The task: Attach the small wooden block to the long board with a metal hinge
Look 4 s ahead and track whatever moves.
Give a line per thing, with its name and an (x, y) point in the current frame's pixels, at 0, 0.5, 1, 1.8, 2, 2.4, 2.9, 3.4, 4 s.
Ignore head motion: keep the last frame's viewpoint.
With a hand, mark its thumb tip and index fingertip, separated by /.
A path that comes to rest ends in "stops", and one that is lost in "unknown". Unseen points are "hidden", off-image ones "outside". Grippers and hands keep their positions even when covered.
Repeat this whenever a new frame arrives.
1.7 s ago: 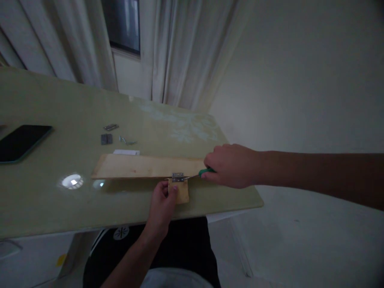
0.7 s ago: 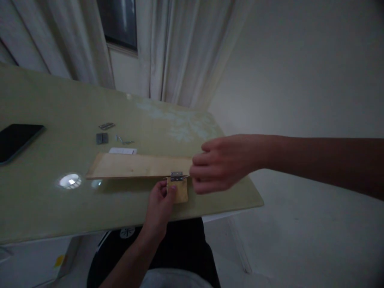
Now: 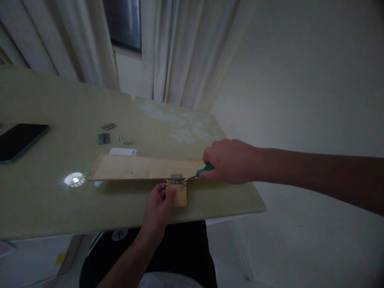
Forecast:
green-handled screwdriver: (203, 170) (202, 167) (200, 169) (204, 171) (200, 180) (200, 168) (199, 170) (196, 171) (190, 180)
right hand: (202, 174)/(212, 165) (201, 170)/(207, 163) (208, 172)/(210, 170) (204, 171)/(218, 164) (210, 184)/(215, 181) (200, 172)/(207, 165) (203, 172)/(206, 166) (204, 176)/(205, 172) (197, 182)/(203, 184)

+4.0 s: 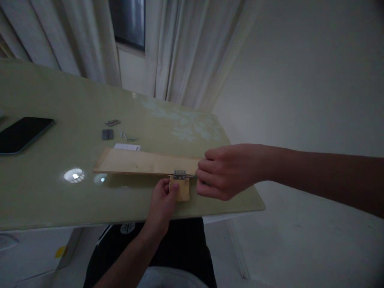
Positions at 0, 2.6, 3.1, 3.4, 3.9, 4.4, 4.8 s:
green-handled screwdriver: (194, 176) (194, 175) (213, 164) (233, 168) (208, 168) (206, 157) (204, 160)
long wooden board: (169, 164) (169, 164) (169, 164) (179, 166) (176, 165) (172, 154) (171, 159)
small wooden block: (180, 189) (177, 187) (177, 184) (178, 190) (178, 192) (177, 177) (173, 184)
metal hinge: (179, 174) (179, 174) (179, 174) (178, 176) (178, 176) (178, 164) (176, 169)
left hand: (182, 180)/(176, 181) (176, 172)/(174, 168) (177, 173)/(174, 169) (177, 182)/(172, 181) (178, 185)/(169, 179) (176, 171)/(169, 169) (161, 178)/(158, 176)
right hand: (202, 177)/(206, 180) (197, 176)/(194, 165) (228, 166)/(221, 161) (231, 182)/(233, 169) (209, 185)/(208, 163) (207, 171)/(206, 153) (206, 176)/(204, 158)

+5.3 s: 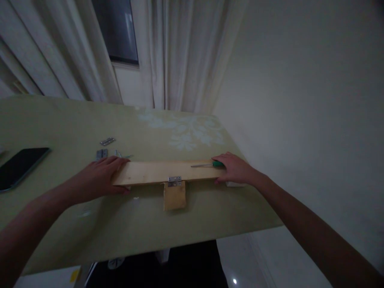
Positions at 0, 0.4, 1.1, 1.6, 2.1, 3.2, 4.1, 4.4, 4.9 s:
green-handled screwdriver: (214, 164) (214, 165) (214, 164) (214, 165) (214, 164) (215, 166) (214, 166) (213, 166) (231, 172)
small wooden block: (175, 196) (175, 194) (176, 170) (179, 189) (180, 183) (180, 185) (174, 194) stops
left hand: (130, 183)/(128, 161) (134, 183)/(142, 163) (168, 167)/(173, 163) (168, 191)/(172, 191) (170, 185)/(174, 185) (172, 185)/(175, 184) (193, 197)/(192, 194) (201, 206)/(197, 208) (208, 204)/(205, 204)
right hand: (215, 183)/(211, 161) (213, 182)/(211, 159) (213, 182)/(211, 160) (213, 182)/(212, 160) (213, 182)/(211, 161) (213, 182)/(211, 162) (212, 180)/(211, 162) (212, 182)/(210, 162) (227, 176)/(227, 166)

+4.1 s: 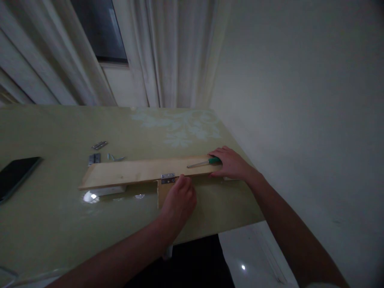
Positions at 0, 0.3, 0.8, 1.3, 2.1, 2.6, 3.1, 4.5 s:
green-handled screwdriver: (210, 162) (209, 162) (226, 166) (238, 187) (230, 185) (191, 180) (181, 180) (165, 177)
left hand: (190, 194)/(189, 192) (199, 203)/(195, 205) (205, 200)/(203, 200) (122, 137)/(120, 136) (153, 191)/(153, 188) (166, 187)/(167, 192) stops
right hand: (209, 176)/(207, 157) (208, 178)/(206, 157) (222, 170)/(223, 160) (233, 188)/(231, 188) (231, 190)/(232, 183) (188, 179)/(199, 165) (180, 179)/(184, 167) (161, 179)/(166, 175)

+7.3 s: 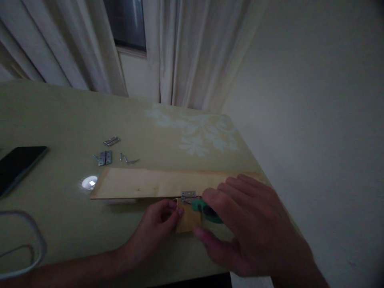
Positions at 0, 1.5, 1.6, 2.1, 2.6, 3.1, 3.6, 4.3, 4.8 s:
green-handled screwdriver: (205, 210) (198, 216) (210, 215) (208, 218) (210, 227) (214, 217) (199, 212) (207, 233) (211, 216)
right hand: (201, 222)/(204, 209) (211, 228)/(199, 215) (213, 221)/(210, 202) (205, 228)/(206, 219) (211, 224)/(203, 224) (196, 231)/(208, 212) (212, 219)/(203, 216) (202, 235)/(203, 235) (201, 229)/(206, 215)

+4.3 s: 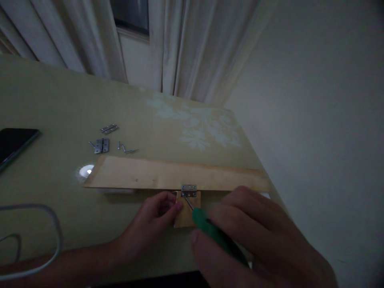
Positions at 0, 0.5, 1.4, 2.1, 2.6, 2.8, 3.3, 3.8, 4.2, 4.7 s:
green-handled screwdriver: (212, 230) (217, 212) (213, 222) (209, 213) (214, 206) (217, 206) (202, 208) (214, 207) (223, 206) (208, 222)
right hand: (207, 232)/(207, 232) (206, 226)/(210, 211) (200, 229)/(207, 210) (221, 216)/(206, 200) (217, 207)/(213, 202) (216, 211)/(212, 196) (221, 217)/(209, 205) unknown

